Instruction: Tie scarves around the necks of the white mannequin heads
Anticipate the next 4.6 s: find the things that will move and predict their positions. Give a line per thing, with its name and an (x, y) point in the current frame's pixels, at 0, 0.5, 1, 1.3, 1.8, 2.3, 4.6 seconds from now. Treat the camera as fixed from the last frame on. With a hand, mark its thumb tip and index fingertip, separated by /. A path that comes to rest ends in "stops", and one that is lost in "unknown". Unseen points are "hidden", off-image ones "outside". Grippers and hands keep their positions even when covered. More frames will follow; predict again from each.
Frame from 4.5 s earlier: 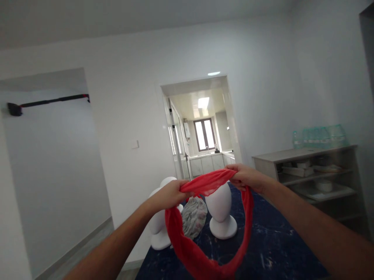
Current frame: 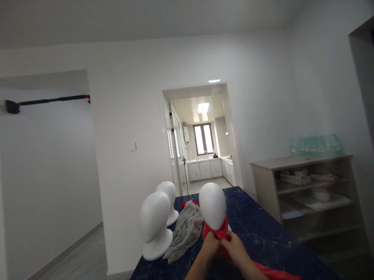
long red sheer scarf: (219, 236) (219, 240) (219, 240) (216, 242) (216, 245) (217, 244) hidden
right hand: (220, 241)/(220, 238) (228, 240)/(227, 237) (232, 238)/(228, 236) (232, 238)/(230, 235) (226, 235)/(227, 245) (216, 243)/(215, 254) unknown

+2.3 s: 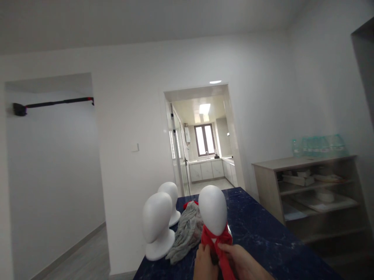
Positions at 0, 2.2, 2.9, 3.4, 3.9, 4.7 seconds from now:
long red sheer scarf: (219, 245) hidden (227, 236) (225, 236) (245, 242) (266, 198)
white mannequin head: (213, 212) hidden (219, 211) (219, 211) (224, 209) (246, 178)

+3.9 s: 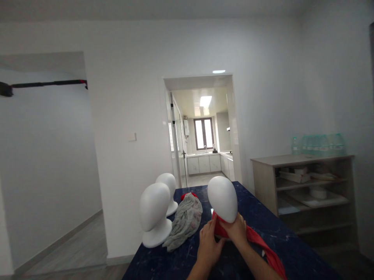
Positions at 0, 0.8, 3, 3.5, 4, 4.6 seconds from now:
long red sheer scarf: (245, 235) (266, 193) (246, 196) stops
white mannequin head: (223, 201) (245, 173) (235, 178) stops
grey scarf: (185, 221) (185, 221) (200, 222) (211, 198) (226, 234) (221, 184)
left hand: (220, 242)/(216, 217) (229, 252)/(230, 244) (211, 203)/(214, 210) (162, 198)/(164, 197) (229, 231)/(226, 208) (200, 206)/(203, 198)
right hand: (221, 219)/(231, 211) (244, 184)/(254, 180) (205, 219)/(202, 217) (245, 196)/(247, 199) (226, 208)/(225, 206) (245, 177)/(246, 179)

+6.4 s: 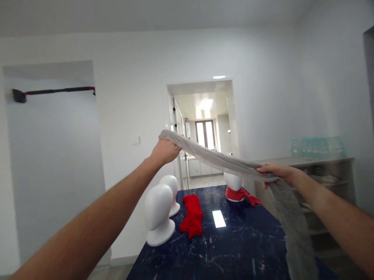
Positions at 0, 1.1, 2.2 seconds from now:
grey scarf: (231, 165) (229, 245) (227, 260)
left hand: (184, 147)/(184, 142) (161, 207)/(169, 205) (160, 201)/(166, 203)
right hand: (255, 171)/(263, 175) (252, 224)/(261, 230) unknown

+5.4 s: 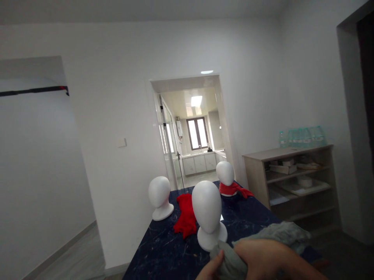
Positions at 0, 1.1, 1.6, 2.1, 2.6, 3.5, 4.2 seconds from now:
grey scarf: (260, 240) (257, 246) (256, 244) (254, 245) (253, 248) (229, 262) (259, 246)
right hand: outside (229, 253)/(220, 254) (227, 239)/(220, 239) (226, 243)/(218, 249) outside (226, 243)/(223, 243) (218, 260)/(218, 259)

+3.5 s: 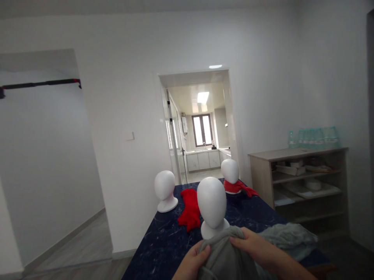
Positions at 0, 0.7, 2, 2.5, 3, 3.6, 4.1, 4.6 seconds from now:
grey scarf: (234, 257) (265, 244) (262, 246) (239, 267) (239, 256) (242, 256) (228, 235) (240, 226)
left hand: (211, 246)/(217, 243) (213, 239)/(213, 240) (216, 257)/(220, 233) (216, 266)/(217, 271) outside/(228, 255) unknown
right hand: (231, 238)/(227, 239) (222, 254)/(222, 253) outside/(215, 279) (230, 264)/(223, 255) (230, 230)/(227, 242) (236, 241)/(237, 247) (232, 274)/(220, 251) (256, 241)/(271, 255)

